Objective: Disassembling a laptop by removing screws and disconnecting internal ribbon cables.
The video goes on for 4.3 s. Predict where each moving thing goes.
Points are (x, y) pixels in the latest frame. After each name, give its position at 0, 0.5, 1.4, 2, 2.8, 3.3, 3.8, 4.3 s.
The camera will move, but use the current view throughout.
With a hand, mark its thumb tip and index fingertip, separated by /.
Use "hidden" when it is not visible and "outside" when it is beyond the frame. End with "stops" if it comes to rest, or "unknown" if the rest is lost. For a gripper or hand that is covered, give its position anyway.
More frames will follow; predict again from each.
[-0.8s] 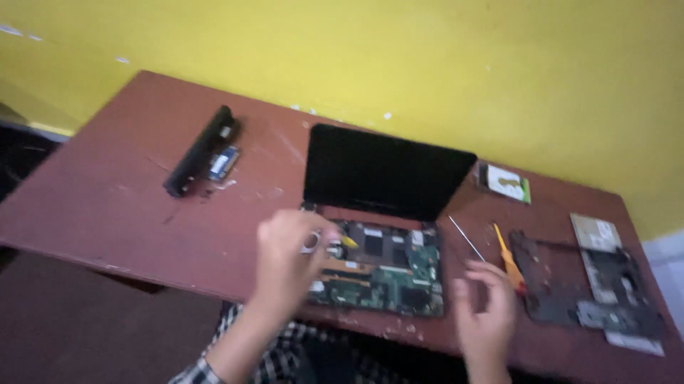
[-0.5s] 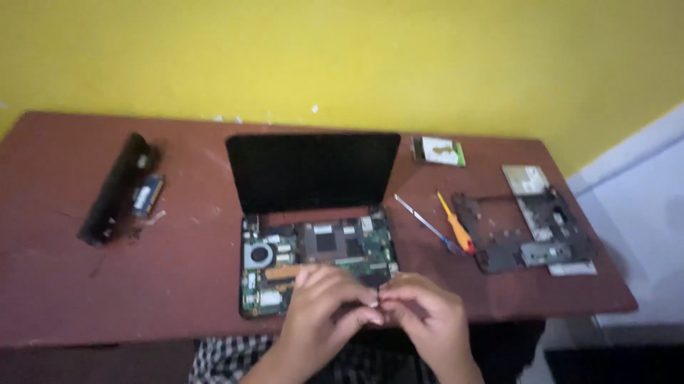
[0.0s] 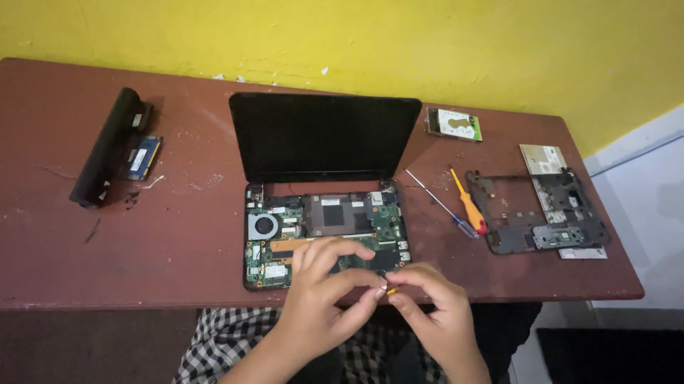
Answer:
yellow coin-cell CMOS battery with wire: (391, 291) hidden hidden hidden (395, 212) (395, 213) (394, 212) (398, 216)
left hand: (380, 287)/(381, 288) (380, 284)/(373, 298) (371, 256)/(369, 223) (371, 255)/(364, 226) (369, 255)/(363, 226) (370, 255)/(364, 227) (372, 256)/(366, 220) (380, 230)/(385, 223)
right hand: (394, 293)/(388, 278) (388, 302)/(387, 292) (394, 229)/(395, 225) (397, 233)/(399, 230) (392, 232)/(393, 228) (390, 233)/(391, 228) (388, 233)/(387, 226) (424, 222)/(427, 215)

